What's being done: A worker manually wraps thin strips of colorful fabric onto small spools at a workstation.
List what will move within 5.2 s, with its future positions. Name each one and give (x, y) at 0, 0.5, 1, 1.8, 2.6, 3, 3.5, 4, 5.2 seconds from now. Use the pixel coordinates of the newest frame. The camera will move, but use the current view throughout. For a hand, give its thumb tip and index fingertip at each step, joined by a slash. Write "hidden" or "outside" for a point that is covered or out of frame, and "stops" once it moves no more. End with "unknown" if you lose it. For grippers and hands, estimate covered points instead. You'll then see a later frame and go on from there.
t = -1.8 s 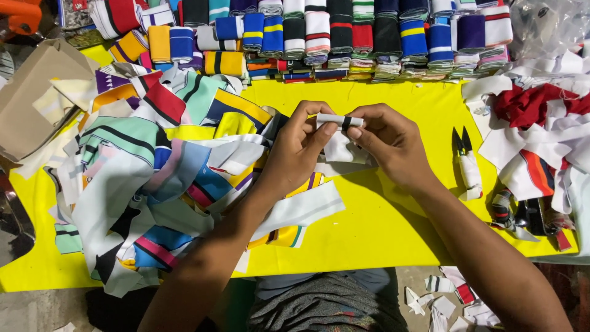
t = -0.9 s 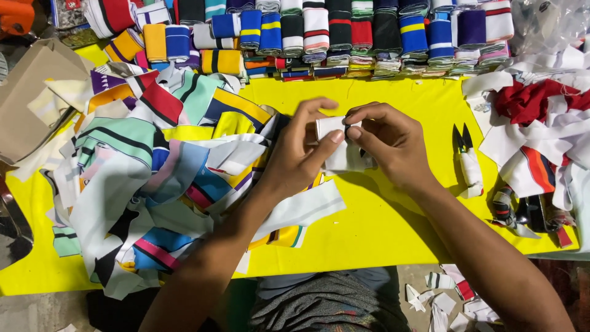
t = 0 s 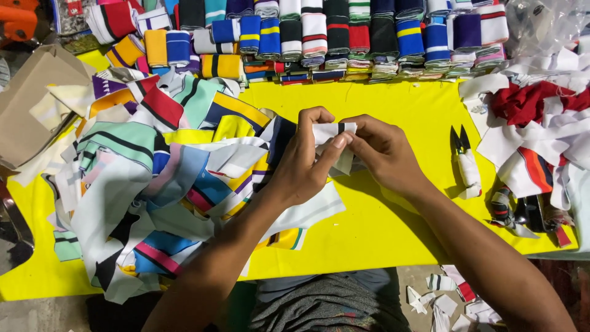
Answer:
white fabric strip with black stripe: (335, 132) (343, 125) (342, 126) (343, 136) (337, 127) (339, 125) (339, 134) (341, 132) (346, 140)
left hand: (343, 141)/(333, 119) (335, 133)/(328, 121) (333, 130)/(330, 118) (323, 134)/(330, 120) (333, 131)/(329, 118) (333, 132)/(332, 119) (311, 121)/(326, 121) (341, 141)/(335, 119) (317, 126)/(332, 120)
right hand: (348, 137)/(335, 130) (353, 131)/(337, 119) (354, 136)/(345, 121) (370, 136)/(350, 124) (349, 134)/(340, 123) (352, 136)/(345, 123) (357, 139)/(351, 125) (353, 137)/(343, 124) (365, 138)/(354, 126)

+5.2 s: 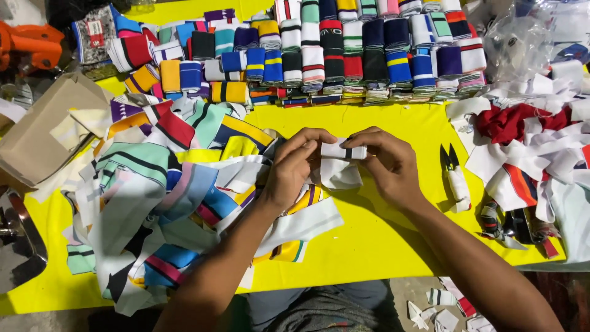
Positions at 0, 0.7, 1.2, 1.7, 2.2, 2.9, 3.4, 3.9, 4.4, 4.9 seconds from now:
white fabric strip with black stripe: (343, 153) (342, 140) (333, 137) (334, 142) (338, 154) (335, 146) (336, 139) (337, 148) (336, 142) (338, 142)
left hand: (316, 140)/(330, 135) (335, 148)/(335, 137) (323, 141)/(329, 134) (326, 146)/(333, 139) (332, 157)/(334, 151) (339, 151)/(338, 137) (331, 145)/(333, 139) (317, 149)/(325, 141) (332, 144)/(330, 139) (336, 146)/(337, 139)
right hand: (361, 151)/(350, 140) (351, 150)/(345, 134) (356, 139)/(344, 124) (353, 148)/(345, 141) (352, 158)/(349, 145) (353, 148)/(350, 138) (350, 148)/(341, 136) (357, 148)/(347, 138) (353, 147)/(350, 122) (347, 150)/(341, 134)

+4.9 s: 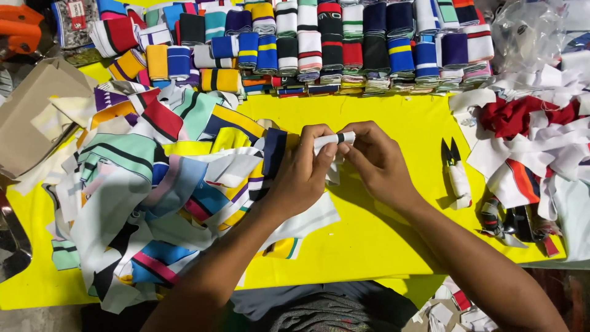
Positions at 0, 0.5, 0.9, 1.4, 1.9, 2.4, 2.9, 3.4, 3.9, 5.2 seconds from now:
white fabric strip with black stripe: (334, 141) (336, 149) (338, 147) (340, 143) (338, 148) (330, 145) (321, 138) (329, 140) (335, 140) (323, 136)
left hand: (331, 147)/(332, 139) (313, 147)/(326, 136) (334, 151)/(332, 135) (336, 143)/(338, 138) (323, 150)/(328, 139) (328, 152)/(322, 131) (322, 151)/(321, 137) (328, 147)/(330, 137) (326, 145)/(332, 132) (320, 142)/(319, 134)
right hand: (342, 149)/(336, 133) (357, 150)/(346, 137) (354, 145)/(347, 128) (353, 152)/(346, 137) (355, 153)/(347, 139) (346, 159)/(331, 137) (338, 142)/(328, 114) (344, 145)/(333, 134) (353, 148)/(347, 134) (337, 144)/(327, 122)

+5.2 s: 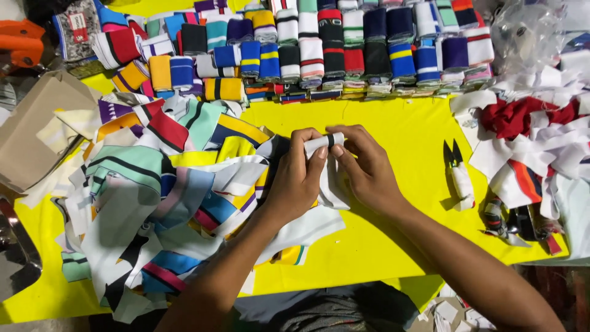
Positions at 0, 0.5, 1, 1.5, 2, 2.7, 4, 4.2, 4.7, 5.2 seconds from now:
white fabric strip with black stripe: (324, 143) (329, 144) (331, 145) (327, 152) (332, 143) (335, 143) (334, 142) (337, 146) (335, 143) (333, 143)
left hand: (322, 149)/(321, 140) (326, 150)/(324, 138) (327, 149)/(325, 136) (345, 165)/(319, 135) (327, 157)/(319, 139) (323, 153)/(323, 135) (331, 151)/(328, 135) stops
right hand: (339, 150)/(329, 129) (346, 149)/(339, 135) (346, 152)/(345, 140) (342, 157)/(337, 140) (349, 149)/(341, 133) (354, 146)/(345, 131) (346, 154)/(340, 135) (351, 152)/(343, 135) (347, 152)/(339, 130) (345, 153)/(336, 134)

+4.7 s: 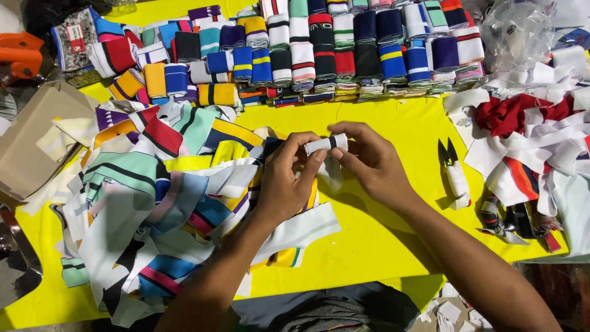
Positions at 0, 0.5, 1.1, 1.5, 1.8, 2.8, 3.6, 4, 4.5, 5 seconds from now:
white fabric strip with black stripe: (325, 145) (324, 146) (324, 147) (324, 146) (324, 145) (319, 144) (327, 154) (326, 148) (319, 147) (219, 98)
left hand: (322, 154)/(319, 139) (321, 153)/(318, 138) (318, 152)/(311, 131) (321, 152)/(318, 139) (321, 154)/(316, 142) (321, 152)/(317, 140) (317, 151)/(312, 136) (329, 161)/(320, 146) (320, 151)/(313, 136) (203, 105)/(186, 86)
right hand: (338, 153)/(330, 132) (336, 155)/(326, 136) (337, 157)/(327, 135) (334, 156)/(326, 140) (337, 156)/(327, 139) (333, 148)/(323, 122) (342, 156)/(328, 141) (336, 150)/(332, 123) (338, 150)/(343, 125) (245, 103)/(235, 94)

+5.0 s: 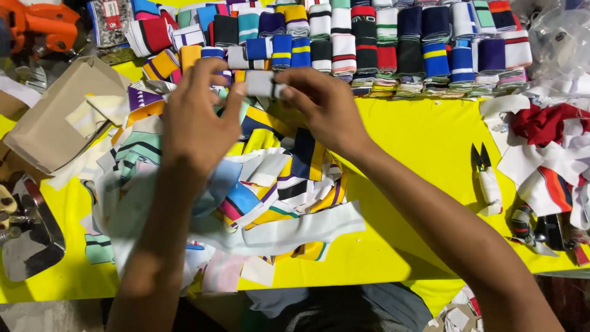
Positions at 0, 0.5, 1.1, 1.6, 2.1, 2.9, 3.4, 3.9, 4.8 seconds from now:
white fabric strip with black stripe: (261, 84) (245, 79) (246, 76) (255, 78) stops
navy and yellow fabric strip: (277, 126) (277, 126) (277, 126) (288, 143) (352, 161) (459, 181) (358, 174) (465, 162) (363, 162)
left hand: (244, 89)/(229, 69) (233, 95)/(224, 75) (233, 95)/(235, 72) (250, 141)/(238, 134) (311, 164)/(310, 134) (445, 202)/(447, 197) (423, 223)/(422, 229) (419, 180)/(428, 153) (344, 119)/(336, 97)
right hand: (286, 90)/(277, 80) (267, 85)/(252, 68) (271, 107)/(258, 70) (308, 165)/(295, 147) (365, 153)/(361, 155) (452, 134)/(443, 133) (370, 183)/(362, 165) (472, 138)/(461, 159) (377, 176)/(367, 181)

